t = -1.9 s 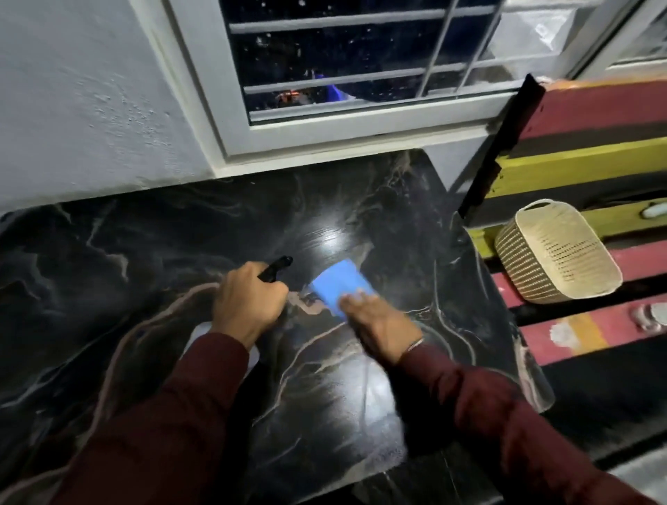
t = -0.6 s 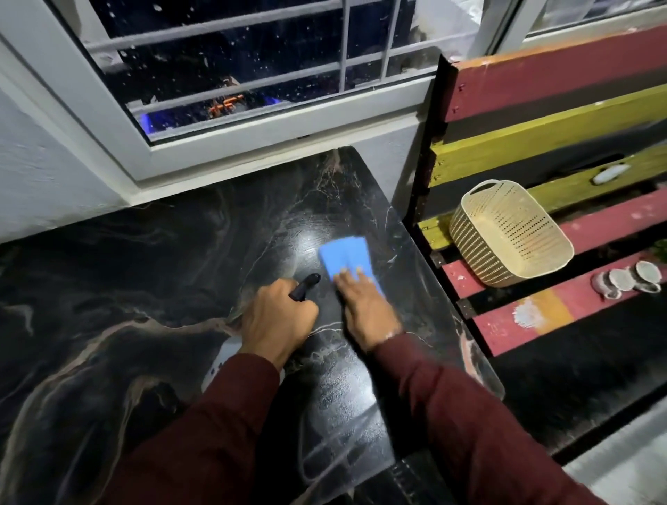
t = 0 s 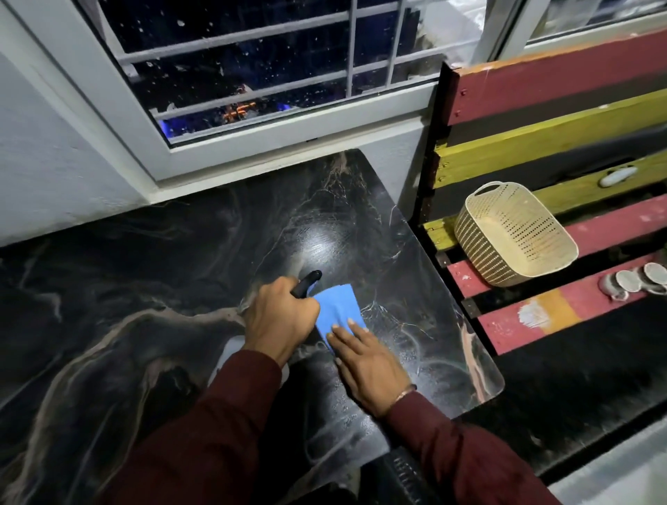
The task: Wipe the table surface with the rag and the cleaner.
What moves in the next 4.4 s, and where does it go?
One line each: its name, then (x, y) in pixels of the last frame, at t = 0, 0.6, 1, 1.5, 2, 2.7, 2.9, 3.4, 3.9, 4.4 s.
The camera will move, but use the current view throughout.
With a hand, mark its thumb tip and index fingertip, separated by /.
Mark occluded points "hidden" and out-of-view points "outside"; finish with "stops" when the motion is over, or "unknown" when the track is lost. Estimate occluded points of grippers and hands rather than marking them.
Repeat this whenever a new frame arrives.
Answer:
blue rag: (339, 311) (329, 292) (339, 265) (160, 365) (85, 378) (45, 413) (66, 296) outside outside outside
white spray bottle with black nozzle: (265, 333) (202, 367) (90, 420) (38, 433) outside outside outside outside outside outside
left hand: (305, 297)/(301, 305) (259, 319)/(250, 318) (144, 363)/(146, 356) (77, 376)/(86, 375) outside outside outside outside outside outside
right hand: (342, 365)/(331, 339) (327, 330)/(318, 298) (322, 285)/(333, 261) (180, 400)/(165, 373) (72, 432)/(69, 396) (79, 432)/(45, 417) (65, 329)/(76, 304) outside outside outside

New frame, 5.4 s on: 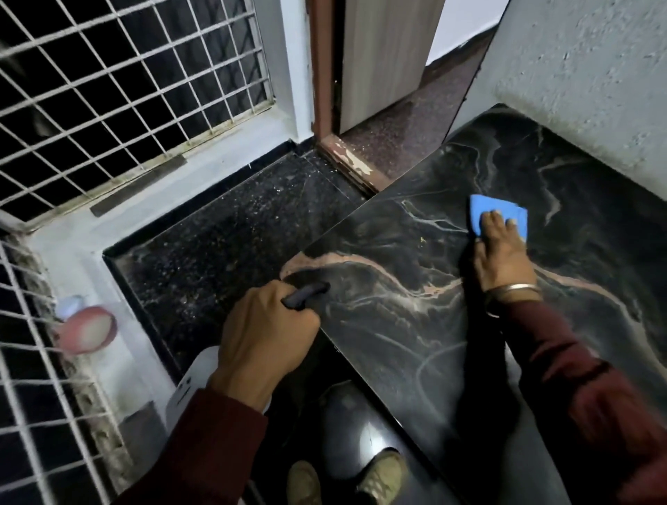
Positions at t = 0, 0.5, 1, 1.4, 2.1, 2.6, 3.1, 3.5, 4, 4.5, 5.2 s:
blue rag: (498, 218) (295, 287) (318, 313) (395, 276) (419, 335) (426, 365) (439, 431) (508, 362) outside (641, 294) (514, 301)
white spray bottle with black nozzle: (243, 356) (214, 371) (241, 389) (240, 395) (342, 402) (372, 411) (381, 417) (398, 428) (421, 416) (420, 400) (457, 350)
left hand: (296, 307)/(289, 322) (260, 316)/(257, 330) (274, 324)/(277, 335) (280, 332)/(276, 357) (378, 336)/(385, 359) (411, 346)/(419, 366) (427, 354)/(427, 366) (445, 368)/(447, 393) (481, 364)/(481, 385) (483, 354)/(487, 359) (515, 298)/(513, 313)
right hand: (478, 242)/(486, 224) (298, 329)/(286, 294) (304, 336)/(308, 293) (391, 279)/(396, 255) (402, 370)/(413, 318) (414, 408)/(406, 363) (442, 473)/(424, 416) (508, 396)/(505, 357) outside (623, 309)/(632, 289) (505, 329)/(498, 299)

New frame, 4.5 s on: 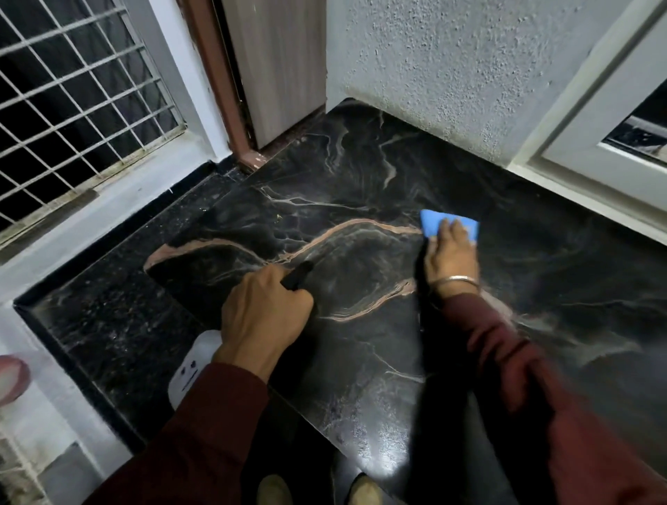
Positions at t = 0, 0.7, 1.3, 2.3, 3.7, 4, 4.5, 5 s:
blue rag: (449, 227) (354, 252) (351, 245) (419, 325) outside (479, 396) (475, 413) (507, 423)
white spray bottle with black nozzle: (236, 335) (266, 289) (272, 305) (288, 483) outside outside outside outside
left hand: (292, 289)/(297, 292) (315, 239)/(314, 251) (313, 261)/(319, 270) (327, 411)/(330, 436) (373, 502)/outside (404, 496)/outside (431, 489)/outside (482, 473)/(489, 502)
right hand: (435, 241)/(449, 226) (345, 275)/(345, 254) (347, 267)/(349, 246) (419, 355)/(425, 328) outside/(412, 500) (483, 433)/(479, 389) (489, 448)/(477, 405) (524, 460)/(511, 418)

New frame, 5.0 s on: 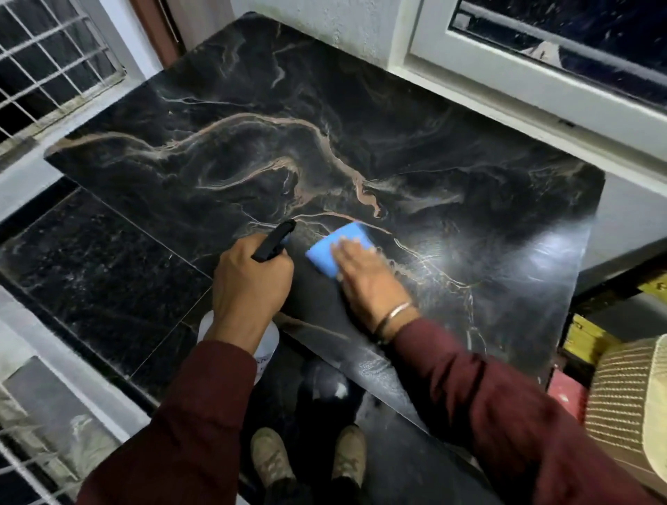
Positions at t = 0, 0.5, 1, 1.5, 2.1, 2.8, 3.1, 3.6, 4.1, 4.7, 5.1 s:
blue rag: (340, 250) (461, 213) (316, 229) (283, 207) (275, 155) (289, 163) (433, 219) (481, 328) (499, 417) (518, 437) (526, 390)
white spray bottle with black nozzle: (247, 308) (250, 324) (244, 261) (196, 170) (207, 108) (241, 108) (249, 122) (292, 161) (320, 211) (356, 248) (383, 251)
left hand: (276, 248)/(278, 264) (300, 279)/(298, 293) (290, 221)/(291, 223) (247, 145)/(247, 151) (255, 96)/(254, 101) (286, 101)/(285, 105) (295, 123)/(294, 127) (351, 167)/(346, 174) (376, 233)/(368, 233) (409, 280)/(402, 279) (437, 281)/(433, 283)
right hand: (347, 272)/(348, 249) (456, 230)/(462, 211) (307, 262)/(302, 237) (270, 231)/(273, 204) (244, 153)/(246, 140) (280, 175)/(290, 157) (413, 215)/(435, 229) (457, 325)/(483, 336) (472, 416)/(501, 423) (485, 431)/(524, 445) (502, 385)/(534, 392)

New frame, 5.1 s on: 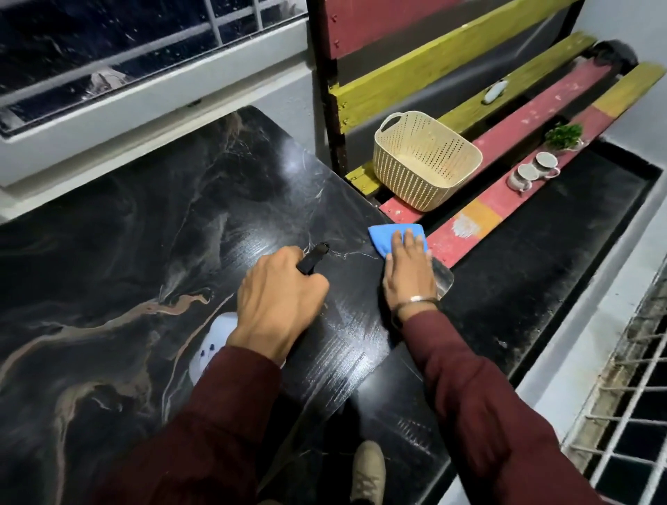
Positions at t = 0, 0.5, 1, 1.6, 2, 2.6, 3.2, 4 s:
blue rag: (397, 241) (300, 239) (321, 222) (384, 221) (395, 277) (225, 319) (232, 192) (318, 182)
white spray bottle with black nozzle: (255, 315) (195, 297) (184, 271) (192, 277) (181, 312) (119, 331) (67, 287) (117, 254)
left hand: (304, 275)/(304, 279) (241, 252)/(244, 250) (222, 229)/(226, 231) (234, 235)/(239, 234) (228, 269)/(233, 269) (167, 278)/(167, 286) (101, 235)/(103, 244) (141, 205)/(142, 216)
right hand: (390, 255)/(399, 235) (298, 255)/(298, 229) (317, 245)/(320, 219) (380, 237)/(389, 216) (387, 299)/(398, 278) (197, 355)/(202, 328) (222, 207)/(230, 184) (307, 198)/(320, 183)

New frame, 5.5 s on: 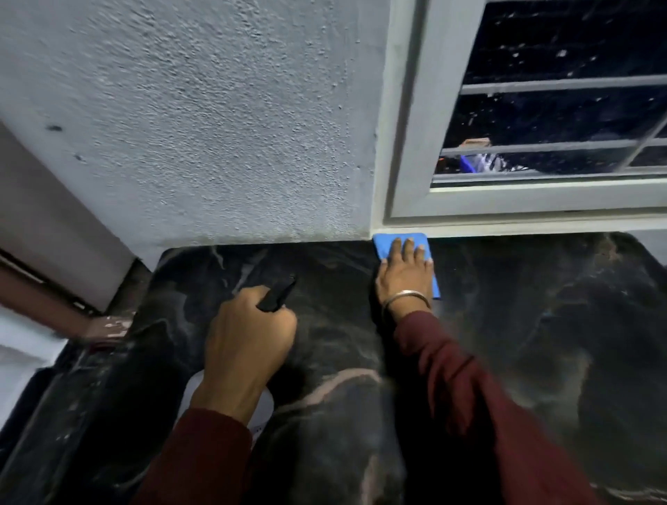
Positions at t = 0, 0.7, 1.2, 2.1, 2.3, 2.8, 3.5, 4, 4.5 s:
blue rag: (404, 254) (208, 323) (295, 305) (587, 370) (373, 389) outside (389, 428) outside outside
white spray bottle with black nozzle: (238, 369) (72, 403) (37, 458) (239, 457) (306, 447) (352, 492) outside outside outside
left hand: (275, 306)/(271, 320) (125, 327)/(129, 341) (100, 361)/(91, 384) (290, 373)/(288, 401) (355, 359)/(353, 384) (397, 404)/(391, 433) outside outside outside
right hand: (384, 264)/(400, 241) (201, 351)/(206, 320) (273, 321)/(299, 293) (555, 381)/(583, 361) (354, 435)/(357, 391) outside (375, 474)/(391, 423) outside outside

